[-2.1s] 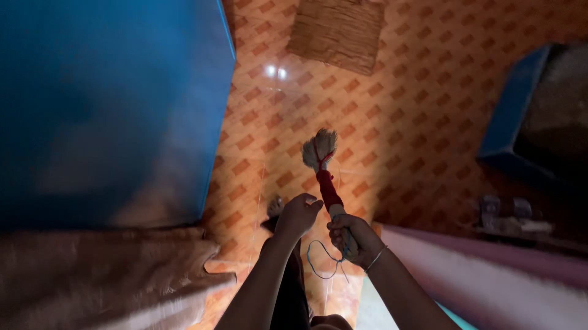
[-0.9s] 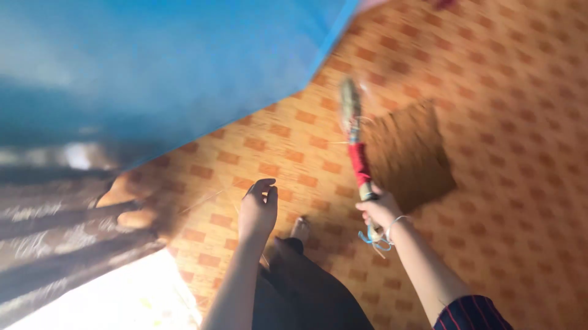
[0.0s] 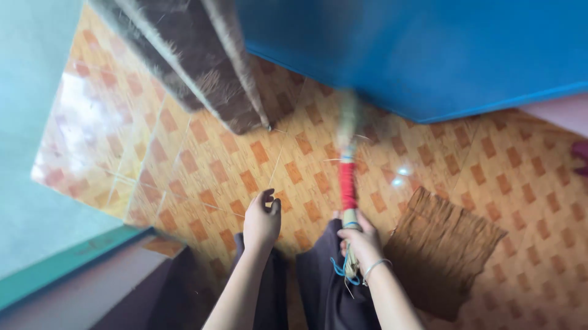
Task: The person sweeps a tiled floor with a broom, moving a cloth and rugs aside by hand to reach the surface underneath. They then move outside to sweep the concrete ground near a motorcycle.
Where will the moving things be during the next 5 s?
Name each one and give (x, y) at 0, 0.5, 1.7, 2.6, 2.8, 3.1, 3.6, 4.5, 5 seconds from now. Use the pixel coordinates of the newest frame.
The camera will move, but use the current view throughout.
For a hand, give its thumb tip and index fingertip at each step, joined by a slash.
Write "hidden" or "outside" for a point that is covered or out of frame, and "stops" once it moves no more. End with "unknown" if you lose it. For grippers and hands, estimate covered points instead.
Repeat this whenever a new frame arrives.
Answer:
grass broom with red-wrapped handle: (347, 179) (317, 167) (310, 277) (344, 310) outside outside outside outside outside
left hand: (277, 202)/(271, 193) (291, 210)/(284, 205) (327, 299)/(323, 292) outside/(378, 328) outside outside outside outside outside
right hand: (336, 234)/(348, 205) (323, 202)/(320, 190) (373, 292)/(343, 260) (404, 299)/(372, 282) outside (377, 326)/(357, 315) outside outside outside

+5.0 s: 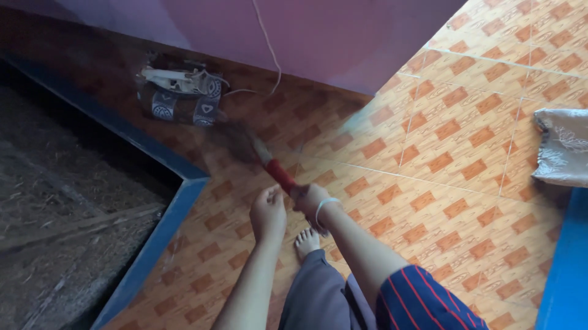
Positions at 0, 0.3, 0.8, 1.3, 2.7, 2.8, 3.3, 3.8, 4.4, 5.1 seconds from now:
grass broom with red-wrapped handle: (277, 171) (287, 152) (293, 159) (449, 193) (541, 203) (545, 226) (484, 315) (558, 224) (538, 199) (552, 162)
left hand: (277, 191)/(277, 188) (286, 178)/(285, 175) (293, 175)/(291, 170) (370, 191)/(368, 184) (482, 224)/(473, 216) (489, 223)/(479, 215) (522, 222)/(510, 215) (494, 196)/(483, 191) (519, 200)/(506, 194) (531, 165)/(517, 160)
right hand: (293, 194)/(294, 197) (303, 185)/(304, 171) (304, 199)/(304, 186) (451, 239)/(449, 225) (538, 261)/(546, 240) (536, 291)/(546, 268) (462, 315)/(462, 315) (528, 264)/(525, 249) (521, 226)/(518, 212) (541, 202)/(533, 189)

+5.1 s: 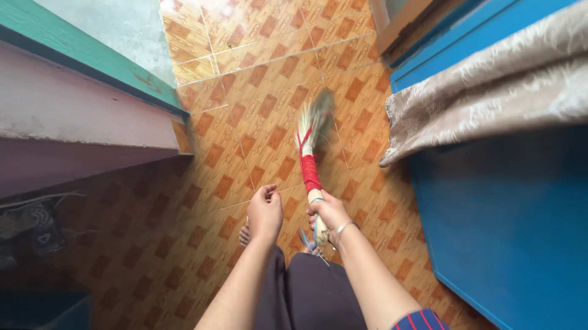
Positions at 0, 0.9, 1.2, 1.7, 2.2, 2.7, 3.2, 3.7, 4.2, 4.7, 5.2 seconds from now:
grass broom with red-wrapped handle: (310, 169) (313, 159) (256, 165) (351, 122) (310, 113) (328, 153) (292, 154) (285, 92) (256, 125) (212, 94) (261, 72)
left hand: (276, 193)/(273, 188) (239, 167)/(239, 164) (221, 166)/(224, 170) (232, 163)/(232, 162) (285, 153)/(289, 162) (286, 176)/(294, 183) (274, 175)/(280, 182) (275, 154)/(264, 155) (258, 158)/(247, 158) (227, 132)/(214, 133) (241, 113)/(228, 116)
right hand: (310, 211)/(309, 196) (292, 211)/(311, 188) (244, 205)/(251, 188) (345, 153)/(349, 138) (341, 168)/(337, 138) (377, 177)/(362, 157) (350, 181)/(330, 161) (311, 125)/(305, 107) (290, 150)/(283, 136) (244, 116)/(239, 105) (298, 106)/(292, 87)

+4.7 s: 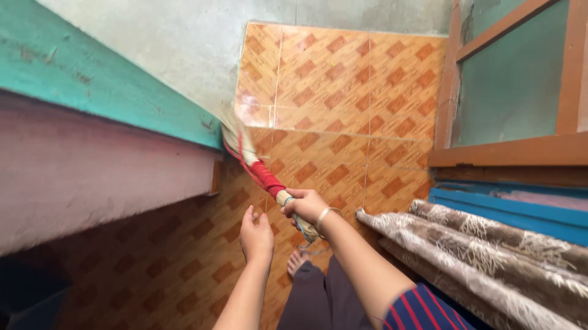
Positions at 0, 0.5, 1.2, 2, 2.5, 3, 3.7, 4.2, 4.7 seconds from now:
grass broom with red-wrapped handle: (264, 174) (316, 166) (353, 211) (374, 154) (301, 146) (304, 87) (308, 62) (306, 45) (334, 94)
left hand: (263, 215)/(250, 207) (284, 205)/(270, 198) (331, 200)/(316, 192) (340, 166)/(325, 157) (298, 127)/(287, 122) (271, 102)/(260, 98) (257, 87)/(246, 85) (257, 60)/(246, 58) (294, 59)/(284, 57)
right hand: (286, 209)/(283, 189) (339, 216)/(339, 190) (401, 251)/(389, 226) (394, 192)/(389, 174) (322, 179)/(319, 163) (319, 136)/(323, 128) (316, 103)/(326, 91) (308, 72)/(311, 67) (351, 125)/(350, 117)

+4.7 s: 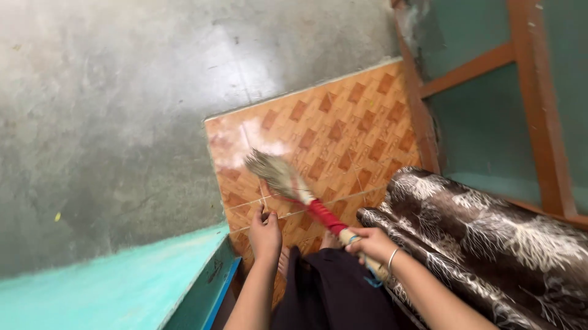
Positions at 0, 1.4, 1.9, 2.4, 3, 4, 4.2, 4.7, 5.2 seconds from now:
grass broom with red-wrapped handle: (321, 213) (360, 198) (395, 166) (376, 140) (341, 179) (355, 186) (393, 174) (384, 169) (356, 200)
left hand: (273, 212)/(261, 204) (296, 188)/(288, 180) (323, 178)/(314, 172) (325, 179)/(316, 173) (310, 188)/(301, 182) (312, 200)/(302, 194) (324, 197)/(317, 192) (346, 198)/(335, 195) (311, 238)/(304, 230)
right hand: (350, 249)/(344, 228) (332, 225)/(342, 212) (375, 205)/(385, 185) (357, 172)/(365, 161) (338, 224)/(347, 203) (355, 233)/(365, 212) (378, 218)/(393, 197) (387, 223)/(395, 199) (355, 252)/(363, 227)

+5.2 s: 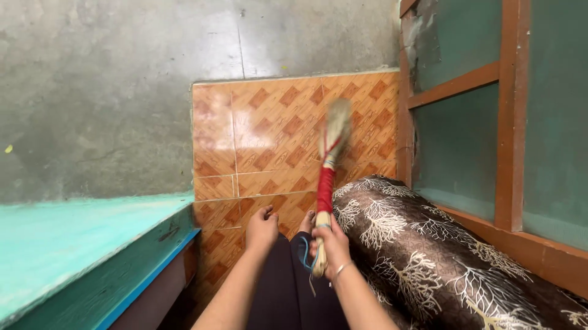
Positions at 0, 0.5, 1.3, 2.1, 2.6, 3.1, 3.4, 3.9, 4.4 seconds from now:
grass broom with red-wrapped handle: (326, 183) (313, 188) (329, 190) (289, 195) (288, 137) (243, 160) (271, 108) (312, 111) (344, 122)
left hand: (275, 214)/(270, 206) (267, 224)/(248, 209) (305, 225)/(271, 223) (286, 207)/(273, 201) (269, 177)/(260, 175) (256, 165)/(250, 164) (252, 160)/(245, 160) (279, 148)/(272, 149) (308, 147)/(299, 147)
right hand: (315, 232)/(328, 211) (304, 236)/(317, 213) (374, 232)/(363, 207) (341, 221)/(327, 200) (310, 173)/(308, 150) (276, 182)/(271, 167) (276, 136)/(279, 131) (325, 140)/(323, 136) (371, 158)/(369, 139)

